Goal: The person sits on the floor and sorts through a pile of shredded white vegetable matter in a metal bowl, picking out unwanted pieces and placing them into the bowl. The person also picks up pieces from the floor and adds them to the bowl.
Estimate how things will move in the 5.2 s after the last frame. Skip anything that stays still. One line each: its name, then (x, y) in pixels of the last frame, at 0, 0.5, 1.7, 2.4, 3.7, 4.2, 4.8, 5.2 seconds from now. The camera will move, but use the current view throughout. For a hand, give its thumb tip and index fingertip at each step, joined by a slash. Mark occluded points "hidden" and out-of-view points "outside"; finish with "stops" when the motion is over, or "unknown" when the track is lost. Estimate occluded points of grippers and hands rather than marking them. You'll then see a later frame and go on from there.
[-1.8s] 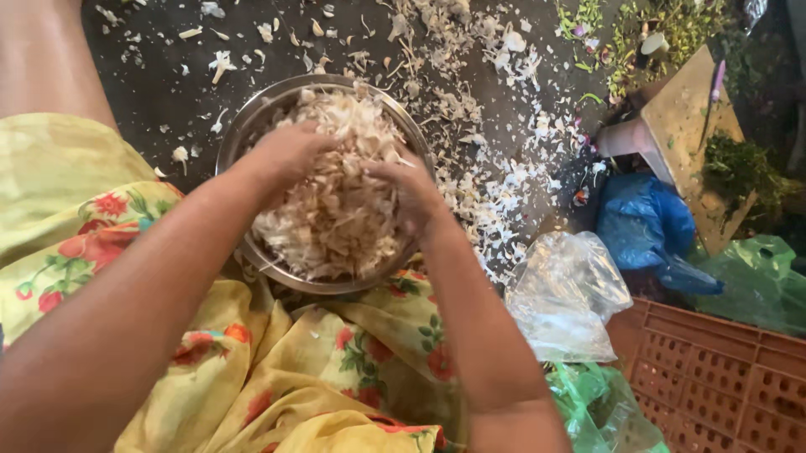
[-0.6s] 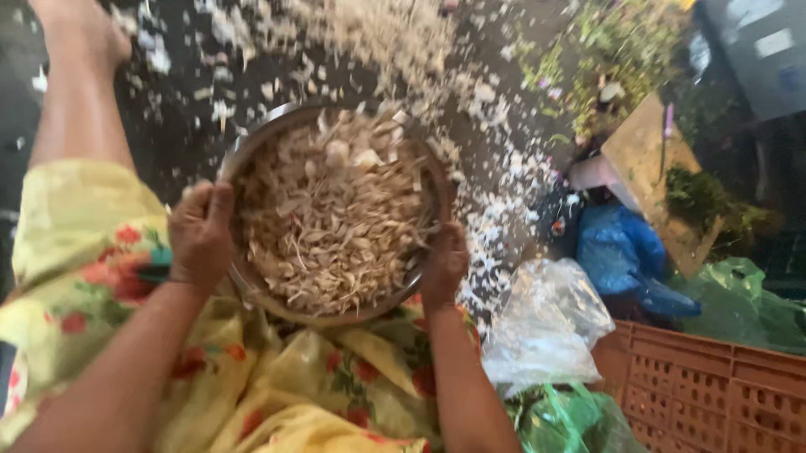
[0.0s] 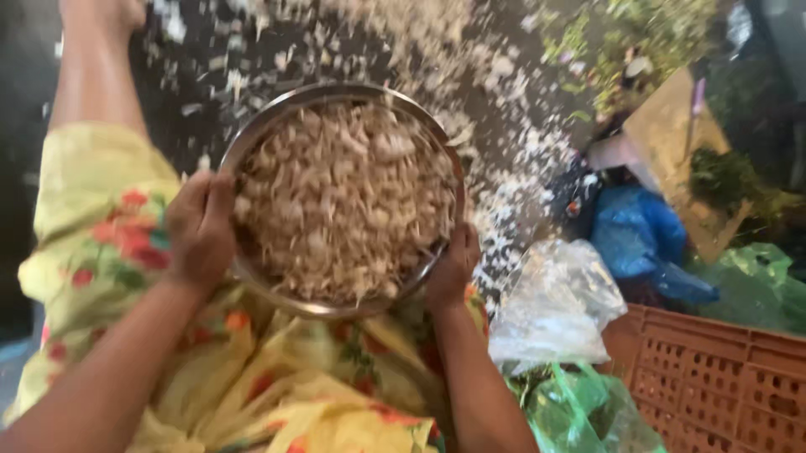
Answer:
round steel bowl: (343, 200) (337, 230) (329, 221) (301, 212) stops
pile of garlic cloves and skins: (343, 204) (340, 230) (335, 217) (309, 212) stops
left hand: (221, 187)/(226, 208) (221, 213)/(230, 221) (177, 213)/(197, 229) (202, 225)/(174, 222) (248, 153)/(249, 147) (250, 156)/(251, 143) (259, 170)/(259, 153) (265, 175)/(266, 157)
right hand: (457, 231)/(444, 229) (447, 237)/(437, 248) (468, 244)/(456, 253) (414, 201)/(406, 226) (338, 72)/(332, 72) (308, 61)/(304, 60) (286, 51)/(286, 49) (300, 16)/(294, 15)

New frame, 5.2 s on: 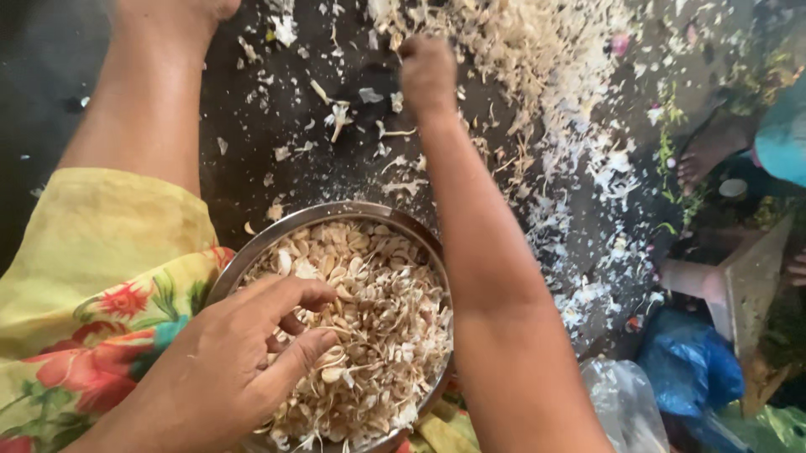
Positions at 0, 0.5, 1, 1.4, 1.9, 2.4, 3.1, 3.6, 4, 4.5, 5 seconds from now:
left hand: (321, 347)/(325, 299) (325, 344)/(328, 306) (314, 334)/(311, 303) (310, 326)/(312, 300) (310, 327)/(305, 298) (312, 329)/(306, 299) (318, 303)/(314, 276) (311, 279)/(311, 263) (339, 324)/(352, 321) (328, 333)/(336, 308) (331, 339)/(338, 324)
right hand: (406, 59)/(398, 55) (455, 66)/(442, 62) (467, 131)/(465, 124) (485, 140)/(482, 124) (438, 202)/(427, 189) (472, 211)/(485, 207) (411, 204)/(414, 194) (471, 253)/(471, 245) (433, 361)/(428, 344) (446, 363)/(454, 349) (439, 366)/(441, 361)

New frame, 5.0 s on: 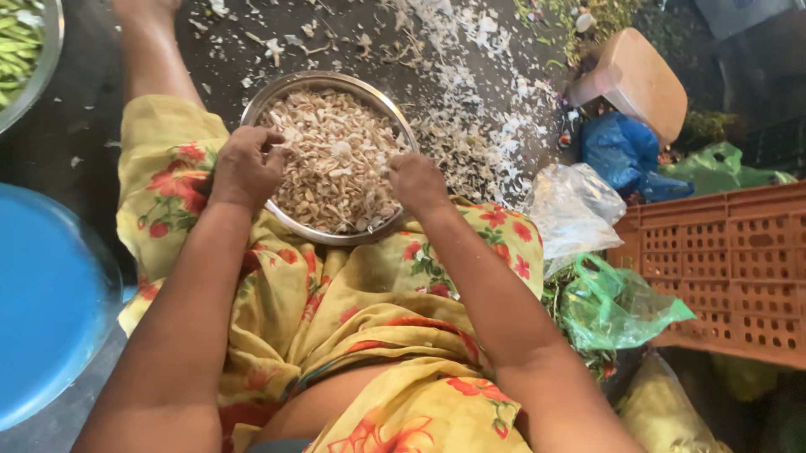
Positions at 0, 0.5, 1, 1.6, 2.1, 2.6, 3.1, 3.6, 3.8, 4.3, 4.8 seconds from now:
pile of garlic cloves and skins: (331, 162) (331, 162) (331, 162) (331, 162) (331, 162) (331, 162) (331, 162) (316, 168) (317, 169) (333, 155) (343, 170)
left hand: (285, 149)/(283, 138) (274, 145)/(277, 130) (289, 161)/(299, 145) (200, 84)/(152, 46) (276, 177)/(274, 174) (281, 166)/(276, 172) (310, 178)/(264, 133) (315, 197)/(290, 132) (319, 204)/(293, 137) (339, 158)/(327, 131) (342, 101)/(346, 79)
right hand: (390, 170)/(394, 170) (418, 95)/(409, 100) (364, 156)/(360, 154) (326, 194)/(322, 197) (296, 182)/(303, 186) (428, 145)/(414, 138) (327, 208)/(351, 141) (366, 198)/(331, 141) (359, 188)/(335, 140) (348, 123)/(340, 108) (383, 97)/(367, 57)

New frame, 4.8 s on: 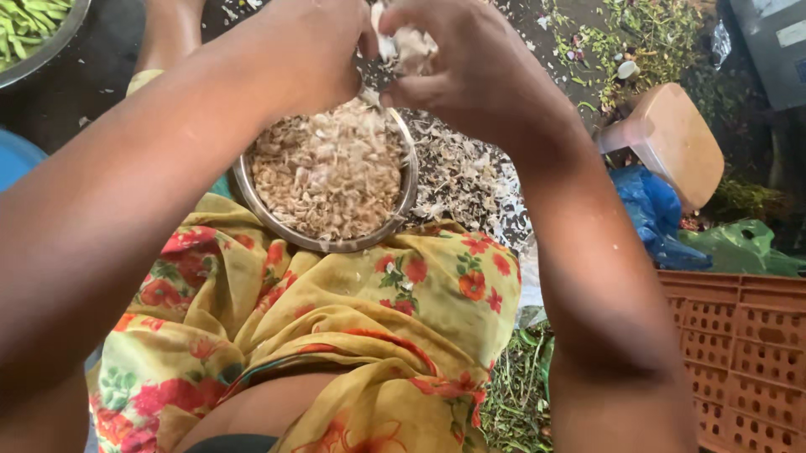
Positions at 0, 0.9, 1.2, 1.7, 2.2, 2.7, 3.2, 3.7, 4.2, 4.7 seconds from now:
pile of garlic cloves and skins: (330, 166) (298, 153) (311, 149) (312, 134) (313, 147) (331, 141) (331, 141) (327, 144) (325, 146) (341, 148)
left hand: (350, 84)/(360, 59) (313, 81)/(289, 92) (311, 103)/(296, 121) (324, 17)/(326, 33) outside (298, 150)/(305, 120) (343, 191)/(324, 141) (305, 91)/(299, 121) (316, 111)/(316, 130) (364, 29)/(370, 35)
right hand: (395, 92)/(386, 39) (304, 108)/(323, 80) (322, 130)/(332, 92) (325, 58)/(324, 5) (440, 19)/outside (323, 189)/(380, 144) (381, 160)/(394, 113) (367, 121)/(375, 139) (329, 160)/(340, 125) (357, 75)/(359, 31)

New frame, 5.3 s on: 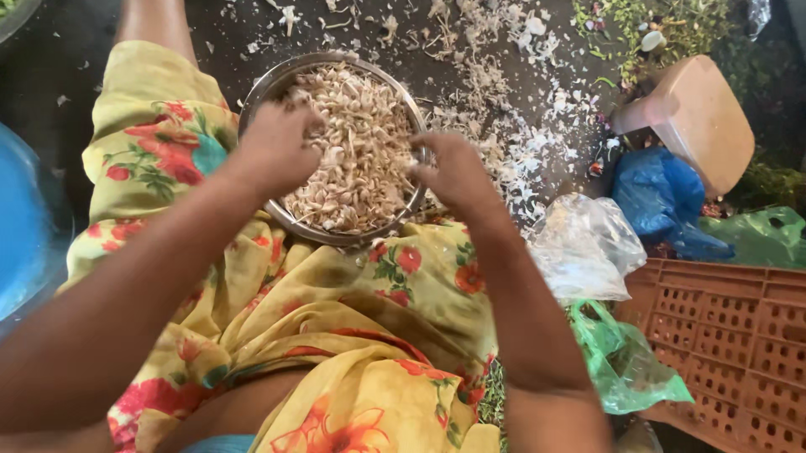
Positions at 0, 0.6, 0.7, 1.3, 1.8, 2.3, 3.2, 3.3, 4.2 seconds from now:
left hand: (316, 148)/(316, 119) (319, 246)/(333, 243) (304, 204)/(320, 203) (308, 164)/(313, 155) (323, 136)/(333, 143) (315, 116)/(327, 112) (320, 144)/(326, 146) (319, 147)/(326, 149) (318, 120)/(319, 116)
right hand: (401, 174)/(406, 147) (343, 153)/(327, 148) (355, 142)/(340, 134) (324, 159)/(322, 153) (342, 154)/(341, 150) (384, 184)/(381, 174) (325, 163)/(318, 150) (324, 164)/(315, 159) (330, 154)/(325, 160)

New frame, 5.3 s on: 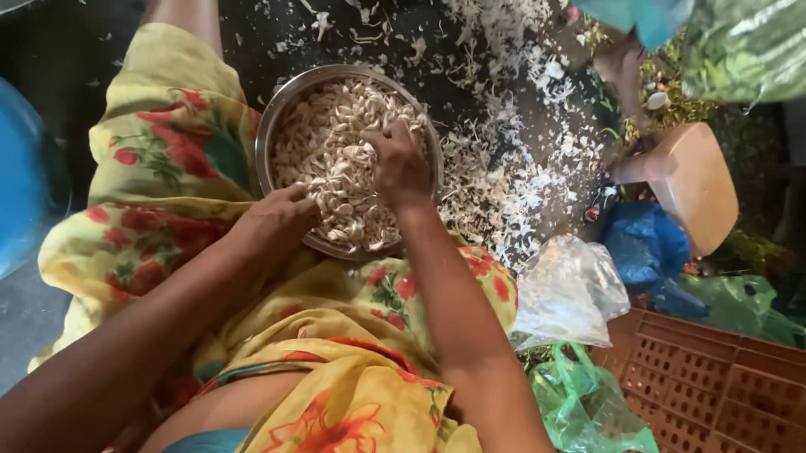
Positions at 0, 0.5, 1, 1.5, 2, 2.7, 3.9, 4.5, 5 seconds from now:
pile of garlic cloves and skins: (345, 164) (345, 164) (332, 190) (320, 194) (358, 210) (350, 201) (383, 196) (355, 201) (359, 184)
left hand: (310, 221)/(323, 214) (330, 276)/(350, 268) (316, 142)/(318, 113) (328, 125)/(312, 106) (346, 171)/(344, 154) (367, 123)/(357, 143) (366, 124)/(381, 105) (348, 122)/(343, 138) (358, 143)/(348, 153)
right hand: (383, 147)/(363, 139) (396, 153)/(395, 145) (402, 163)/(408, 150) (352, 139)/(352, 115) (363, 192)/(352, 179) (380, 143)/(387, 158) (460, 154)/(448, 121) (421, 163)/(389, 173) (399, 162)/(387, 170)

